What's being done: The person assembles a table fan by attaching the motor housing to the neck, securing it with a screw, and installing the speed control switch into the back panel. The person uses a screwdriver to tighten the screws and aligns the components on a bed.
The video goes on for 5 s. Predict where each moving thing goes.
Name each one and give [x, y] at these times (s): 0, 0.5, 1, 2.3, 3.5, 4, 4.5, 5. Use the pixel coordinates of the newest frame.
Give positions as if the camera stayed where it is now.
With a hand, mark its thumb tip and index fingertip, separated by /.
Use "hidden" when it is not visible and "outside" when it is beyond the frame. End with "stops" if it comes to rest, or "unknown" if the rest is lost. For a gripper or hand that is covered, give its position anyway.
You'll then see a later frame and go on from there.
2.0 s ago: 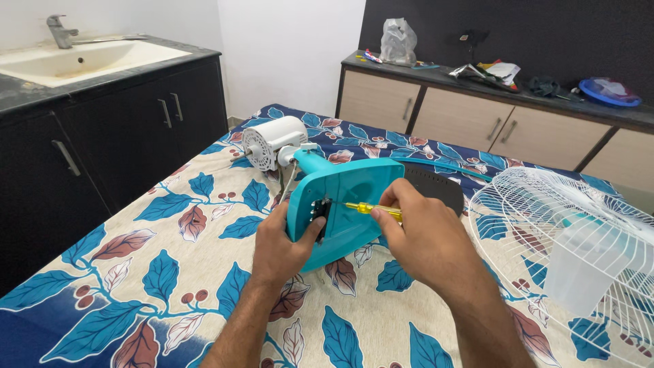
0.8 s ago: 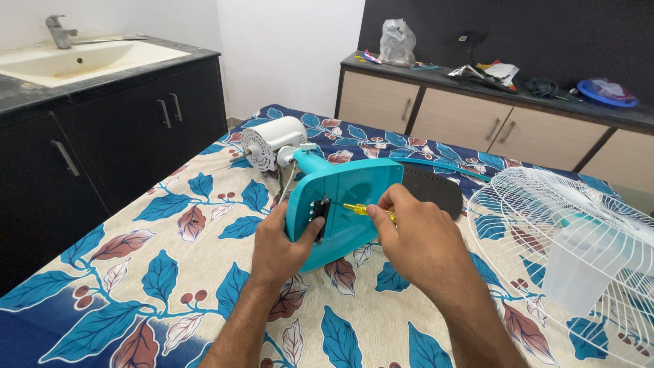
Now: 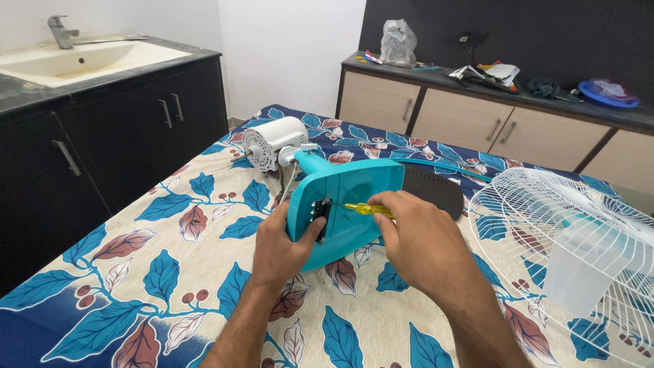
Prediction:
yellow-handled screwdriver: [366, 209] [358, 213] [351, 218] [347, 215] [357, 221] [344, 220] [356, 225] [457, 204]
right hand: [378, 218]/[374, 202] [371, 219]/[378, 224] [358, 226]/[373, 235] [353, 224]/[367, 231] [351, 220]/[365, 226] [348, 224]/[359, 232] [345, 226]/[356, 217] [442, 212]/[448, 210]

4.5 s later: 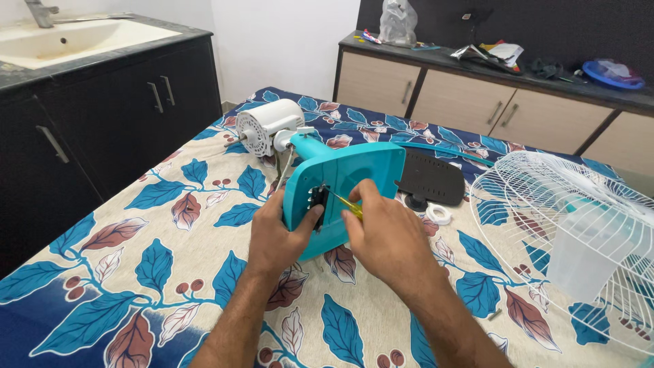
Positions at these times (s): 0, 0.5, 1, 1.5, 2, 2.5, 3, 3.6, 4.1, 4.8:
teal table fan body with white motor: [328, 176] [327, 169] [317, 158] [325, 163] [331, 175] [332, 174] [331, 173] [329, 167] stops
yellow-handled screwdriver: [355, 209] [459, 186] [397, 212] [402, 206] [406, 211] [414, 217] [425, 202] [345, 220] stops
left hand: [321, 208]/[306, 199] [317, 207]/[304, 195] [299, 193]/[289, 187] [314, 203]/[302, 192] [324, 208]/[307, 198] [323, 208]/[307, 199] [323, 207]/[306, 199] [320, 199]/[300, 195] [318, 198]/[300, 199] [319, 198]/[299, 201]
right hand: [343, 210]/[355, 201] [444, 195]/[449, 193] [390, 217]/[390, 203] [398, 213]/[408, 210] [403, 218]/[413, 218] [409, 230]/[407, 225] [408, 210]/[406, 209] [326, 231]/[328, 230] stops

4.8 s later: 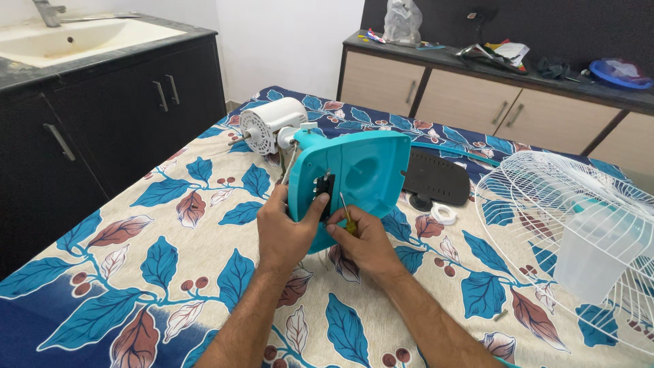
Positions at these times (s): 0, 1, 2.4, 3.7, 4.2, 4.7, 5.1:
yellow-handled screwdriver: [349, 222] [373, 221] [345, 235] [343, 239] [343, 240] [352, 246] [353, 259]
left hand: [325, 197]/[304, 200] [327, 199]/[306, 197] [327, 196]/[305, 203] [329, 201]/[308, 201] [333, 202]/[311, 204] [332, 204]/[312, 203] [335, 208]/[313, 196]
right hand: [330, 229]/[331, 227] [363, 228]/[365, 226] [349, 234]/[352, 237] [345, 241]/[352, 242] [346, 242]/[339, 262] [346, 249]/[350, 251] [345, 240]/[337, 254]

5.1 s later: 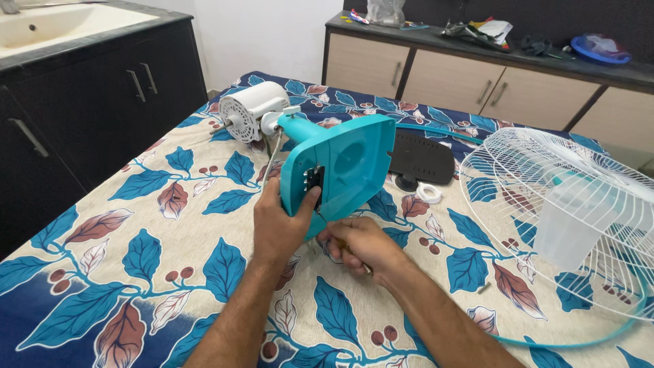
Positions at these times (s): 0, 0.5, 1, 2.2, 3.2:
yellow-handled screwdriver: [340, 243] [332, 235] [335, 228] [352, 246] [350, 247]
left hand: [320, 193]/[298, 182] [319, 204]/[293, 186] [313, 208]/[292, 180] [311, 217]/[281, 170] [324, 220]/[327, 211]
right hand: [331, 225]/[324, 239] [330, 229]/[323, 237] [338, 234]/[331, 228] [336, 226]/[334, 215] [330, 222]/[331, 224]

